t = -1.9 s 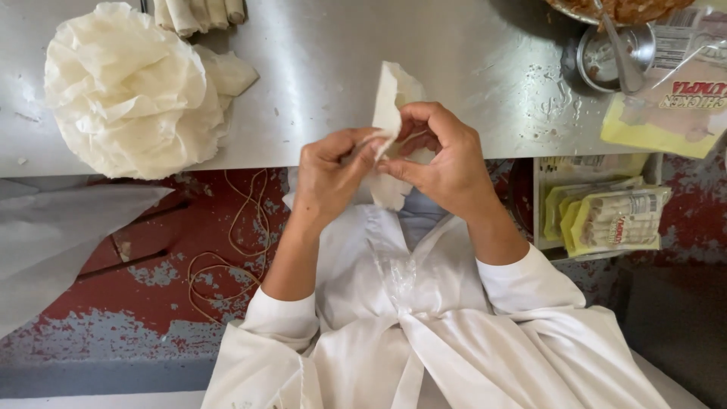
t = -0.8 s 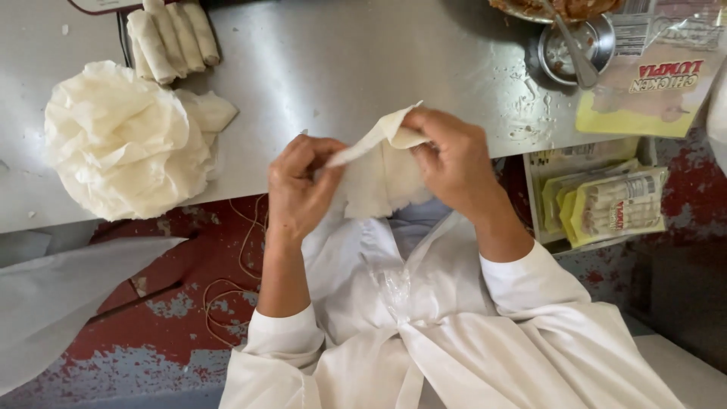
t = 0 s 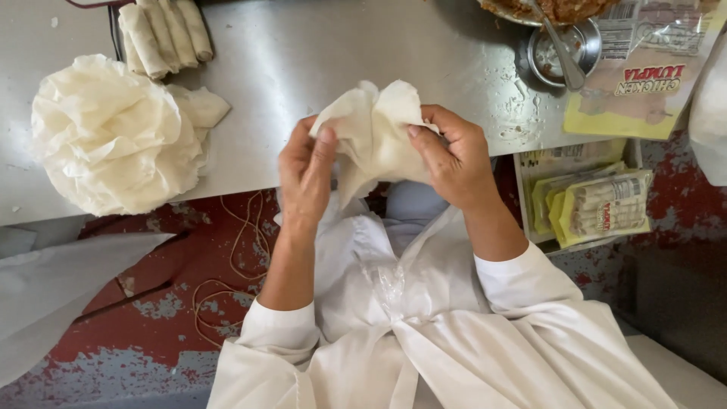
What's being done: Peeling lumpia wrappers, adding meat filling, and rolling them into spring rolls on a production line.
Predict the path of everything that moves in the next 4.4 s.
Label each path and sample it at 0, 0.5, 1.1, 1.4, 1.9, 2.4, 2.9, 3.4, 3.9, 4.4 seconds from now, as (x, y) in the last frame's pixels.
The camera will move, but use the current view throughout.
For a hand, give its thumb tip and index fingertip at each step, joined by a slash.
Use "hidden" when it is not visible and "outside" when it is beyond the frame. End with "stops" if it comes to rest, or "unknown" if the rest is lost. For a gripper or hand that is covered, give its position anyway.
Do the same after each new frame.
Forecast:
thin stack of lumpia wrappers: (381, 136) (422, 129) (499, 114) (493, 103) (523, 131) (516, 77) (361, 109) (351, 125) (351, 146) (350, 132)
single translucent lumpia wrapper: hidden (335, 148) (267, 148) (339, 123) (318, 120) (113, 95) (142, 105) hidden hidden hidden
left hand: (327, 128)/(342, 125) (287, 120)/(301, 118) (176, 145)/(193, 131) (299, 127)/(282, 122) (370, 133)/(381, 129) (173, 124)/(140, 96) (342, 161)/(333, 153) (311, 149)/(304, 132) (318, 146)/(317, 138) (333, 139)/(330, 136)
right hand: (416, 134)/(403, 128) (477, 87)/(465, 89) (605, 85)/(577, 50) (567, 84)/(556, 36) (633, 112)/(629, 51) (486, 127)/(471, 114) (348, 180)/(347, 147) (368, 136)/(360, 133) (371, 123)/(363, 121) (341, 172)/(359, 119)

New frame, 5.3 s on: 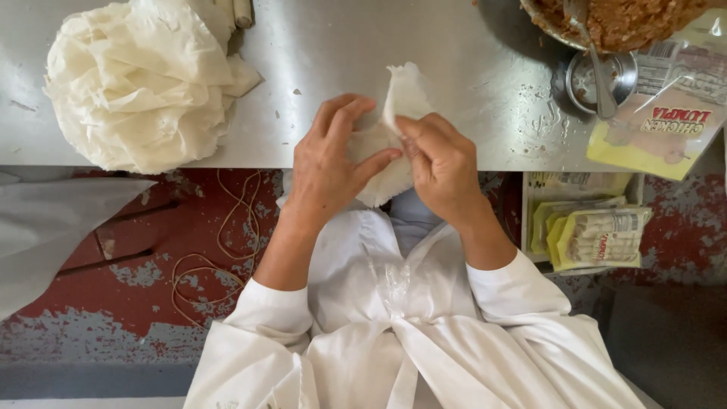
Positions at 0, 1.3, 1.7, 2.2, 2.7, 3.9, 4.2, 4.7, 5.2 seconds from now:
thin stack of lumpia wrappers: (392, 142) (391, 142) (395, 144) (388, 147) (388, 142) (373, 108) (415, 131) (386, 147) (390, 135)
left hand: (390, 139)/(368, 111) (370, 127)/(364, 123) (369, 126)/(364, 127) (366, 120)/(363, 122) (355, 125)/(358, 132) (340, 162)/(334, 99) (364, 141)/(367, 144) (384, 148)/(372, 136) (380, 138)/(372, 128)
right hand: (408, 129)/(393, 121) (405, 125)/(407, 119) (415, 126)/(415, 122) (410, 121)/(407, 120) (416, 117)/(411, 112) (411, 138)/(388, 91) (447, 116)/(466, 51) (379, 126)/(385, 134) (390, 132)/(392, 136)

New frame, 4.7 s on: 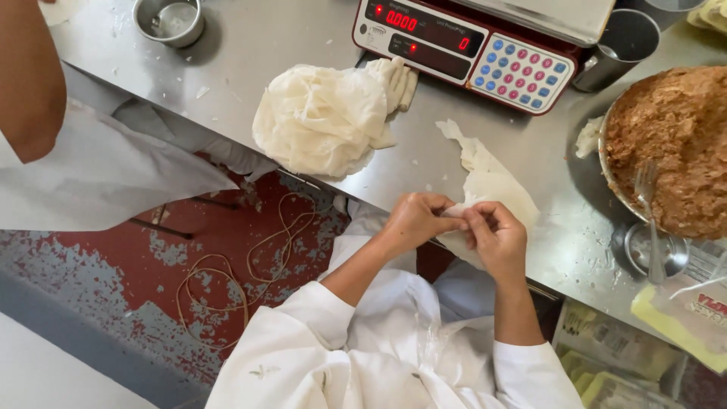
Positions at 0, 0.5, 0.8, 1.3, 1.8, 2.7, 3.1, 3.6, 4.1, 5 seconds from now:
thin stack of lumpia wrappers: (463, 227) (471, 219) (468, 221) (472, 217) (472, 216) (473, 204) (476, 192) (487, 187) (488, 191) (492, 192)
left hand: (462, 227)/(455, 215) (463, 218)/(459, 208) (461, 213)/(458, 204) (476, 212)/(475, 196) (471, 206)/(471, 198) (471, 182)/(468, 180) (463, 167)/(469, 174) (475, 197)/(472, 173) (471, 166)/(468, 170) (381, 127)/(389, 138)
right hand: (465, 210)/(467, 217) (472, 217)/(472, 221) (474, 217)/(474, 220) (487, 218)/(486, 219) (485, 210)/(485, 211) (493, 189)/(503, 184) (497, 171)/(491, 171) (502, 183)/(498, 178) (523, 174)/(512, 175) (635, 195)/(620, 193)

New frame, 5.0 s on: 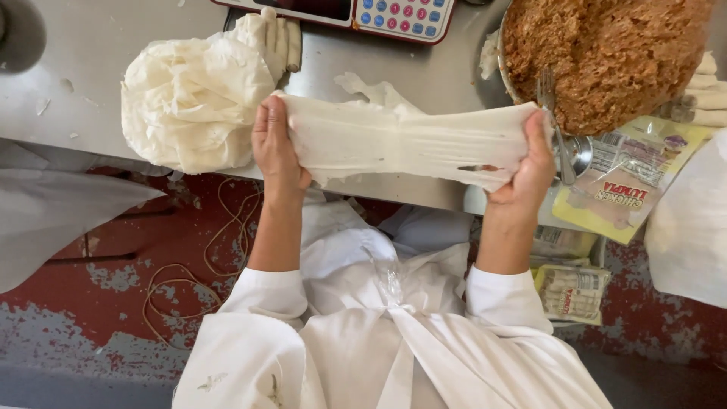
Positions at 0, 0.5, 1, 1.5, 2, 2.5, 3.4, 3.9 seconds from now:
lumpia wrapper with ragged strip: (384, 98) (384, 98) (398, 121) (417, 171) (429, 121) (409, 161) (416, 143) (415, 138)
left hand: (272, 101)/(285, 110) (404, 152)/(380, 112) (356, 146)/(313, 90) (401, 188)/(402, 118) (364, 144)/(372, 140) (376, 171)/(375, 156) (373, 176)/(376, 163) (427, 191)/(432, 148)
right hand: (537, 111)/(525, 111) (429, 137)/(413, 116) (413, 129)/(410, 133) (438, 143)/(430, 143) (467, 150)/(462, 151) (443, 193)/(441, 179) (445, 184)/(449, 168) (452, 164)/(458, 159)

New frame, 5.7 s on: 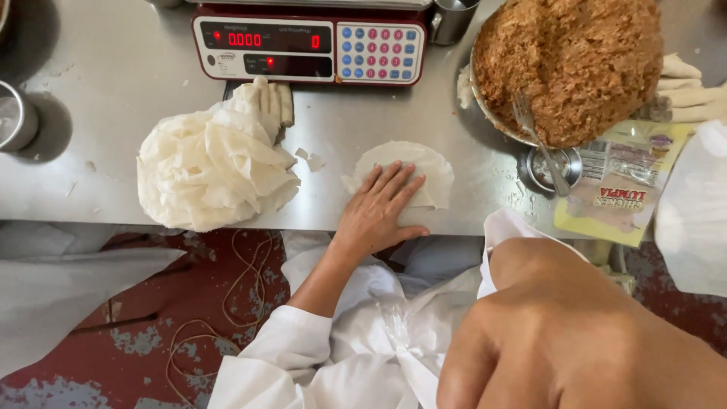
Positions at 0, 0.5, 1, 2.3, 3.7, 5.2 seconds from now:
metal fork: (540, 145) (540, 145) (540, 145) (533, 132) (548, 128) (438, 192)
left hand: (428, 237)/(424, 177) (429, 236)/(425, 176) (429, 236)/(425, 177) (427, 251)/(432, 184) (418, 253)/(425, 185) (398, 203)/(393, 180)

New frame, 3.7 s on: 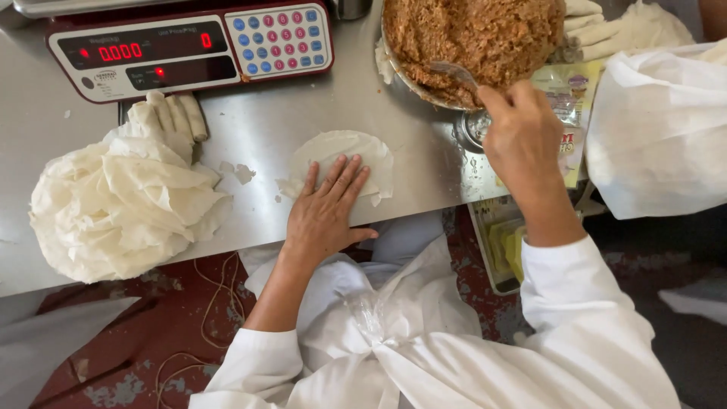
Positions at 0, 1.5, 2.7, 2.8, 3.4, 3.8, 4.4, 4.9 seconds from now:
metal fork: (473, 84) (378, 173) (466, 106) stops
left hand: (376, 237)/(367, 167) (344, 192)/(332, 169) (341, 192)/(335, 183) (342, 193)/(336, 185) (343, 195)/(337, 181) (347, 201)/(326, 178) (351, 202)/(332, 175) (353, 203)/(335, 178)
right hand: (497, 106)/(480, 93) (417, 172)/(407, 178) (355, 190)/(357, 173) stops

